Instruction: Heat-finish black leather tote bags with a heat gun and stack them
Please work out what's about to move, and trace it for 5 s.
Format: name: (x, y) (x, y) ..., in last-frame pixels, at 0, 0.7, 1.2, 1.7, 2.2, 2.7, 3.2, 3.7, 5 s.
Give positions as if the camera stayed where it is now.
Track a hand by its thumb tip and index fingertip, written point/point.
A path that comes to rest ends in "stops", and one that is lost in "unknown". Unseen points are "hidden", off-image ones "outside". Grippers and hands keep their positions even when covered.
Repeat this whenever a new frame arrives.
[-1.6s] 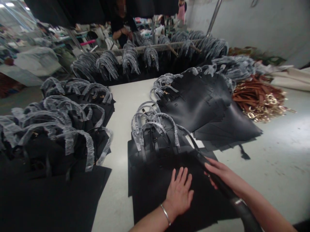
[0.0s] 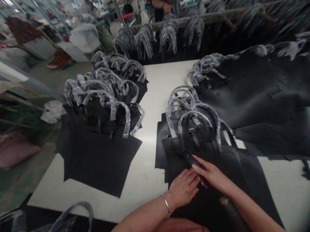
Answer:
black heat gun nozzle with hose: (198, 169) (184, 173) (199, 179) (207, 174) (205, 183) (192, 192) (183, 180) (182, 181) (176, 176)
black leather tote panel with wrapped handle: (213, 187) (202, 184) (200, 182) (212, 193) (232, 206) (224, 197) (197, 185) (179, 180) (178, 188)
left hand: (199, 191)/(201, 179) (198, 190)/(201, 184) (199, 191)/(201, 182) (199, 193)/(204, 190) (203, 197)/(207, 197) (170, 163)/(172, 160) (171, 160)/(169, 162) (163, 151)/(165, 154) (171, 186)/(177, 183)
right hand: (195, 167)/(193, 157) (176, 168)/(177, 160) (196, 178)/(197, 168) (200, 173)/(201, 161) (198, 180)/(195, 164) (189, 192)/(186, 176) (179, 180)/(181, 168) (177, 179)/(182, 168) (168, 167)/(175, 158)

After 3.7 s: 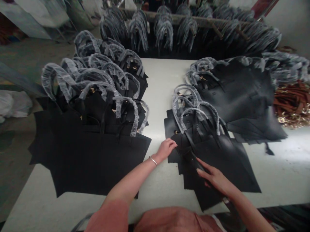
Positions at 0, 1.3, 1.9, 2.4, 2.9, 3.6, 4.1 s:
black heat gun nozzle with hose: (201, 169) (196, 166) (197, 173) (218, 172) (220, 172) (224, 170) (228, 177)
black leather tote panel with wrapped handle: (213, 169) (211, 172) (215, 177) (216, 174) (216, 167) (227, 171) (219, 180)
left hand: (177, 146)/(178, 148) (188, 176)/(192, 172) (190, 183)/(195, 178) (192, 170)/(194, 169) (202, 136)/(202, 137) (210, 156)/(210, 154) (200, 156)/(198, 154)
right hand: (198, 168)/(196, 158) (189, 159)/(189, 151) (192, 169)/(191, 160) (216, 172)/(214, 161) (220, 173)/(217, 162) (221, 169)/(218, 160) (231, 181)/(219, 166)

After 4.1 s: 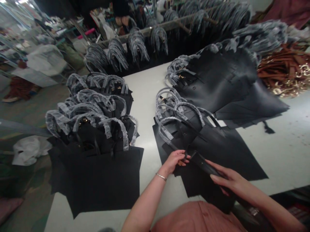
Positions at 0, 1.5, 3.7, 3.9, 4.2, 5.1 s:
black heat gun nozzle with hose: (211, 171) (210, 180) outside outside (262, 186) (219, 157)
black leather tote panel with wrapped handle: (208, 175) (213, 176) hidden (215, 156) (206, 165) (208, 164)
left hand: (186, 155)/(187, 153) (196, 175)/(194, 166) unknown
right hand: (211, 175)/(205, 161) (208, 181)/(203, 169) outside outside (260, 186)/(257, 177) (214, 155)/(213, 148)

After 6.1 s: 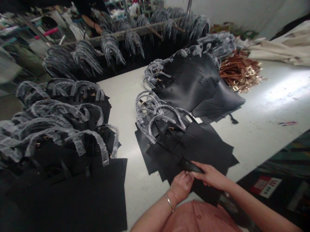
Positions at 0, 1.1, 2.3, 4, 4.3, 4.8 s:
black heat gun nozzle with hose: (196, 169) (213, 146) (235, 155) (218, 160) (210, 159) (205, 147)
black leather tote panel with wrapped handle: (194, 164) (191, 165) (195, 163) (140, 185) (120, 200) (120, 200)
black leather tote panel with wrapped handle: hidden hidden hidden (193, 157) (188, 162) (189, 164)
left hand: (191, 182)/(194, 177) (197, 161)/(197, 150) (185, 151)/(180, 144) (101, 161)/(101, 152) (149, 149)/(149, 141) (184, 163)/(182, 152)
right hand: (192, 171)/(189, 163) (206, 143)/(202, 138) (228, 148)/(225, 141) (214, 162)/(215, 153) (204, 159)/(205, 150) (194, 141)/(193, 138)

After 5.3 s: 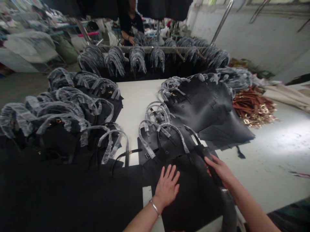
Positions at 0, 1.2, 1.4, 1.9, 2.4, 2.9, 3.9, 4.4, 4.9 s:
black heat gun nozzle with hose: (212, 168) (195, 180) (188, 176) (197, 173) (175, 178) (163, 180) (167, 190) (165, 187) (166, 188)
left hand: (180, 185)/(181, 172) (172, 186)/(175, 178) (172, 187)/(175, 179) (172, 187)/(175, 179) (174, 199)/(178, 191) (174, 199)/(179, 191) (149, 176)/(151, 175) (154, 171)/(152, 172) (147, 161)/(148, 164)
right hand: (203, 159)/(202, 157) (191, 181)/(191, 171) (184, 179)/(186, 168) (189, 173)/(194, 164) (170, 178)/(172, 168) (159, 182)/(161, 170) (162, 193)/(163, 179) (161, 191)/(162, 179) (162, 190)/(163, 178)

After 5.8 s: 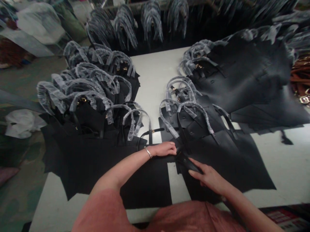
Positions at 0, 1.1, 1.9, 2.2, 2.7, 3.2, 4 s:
black heat gun nozzle with hose: (194, 169) (187, 159) (188, 163) (192, 164) (197, 175) (193, 168) (183, 159)
black leather tote panel with wrapped handle: (212, 166) (216, 166) (222, 169) stops
left hand: (175, 154)/(173, 155) (183, 176)/(187, 172) unknown
right hand: (191, 170)/(189, 159) (183, 159)/(183, 150) (186, 165)/(186, 153) (188, 165)/(187, 155) (198, 182)/(191, 165) (191, 170)/(188, 157) (178, 161)/(179, 151)

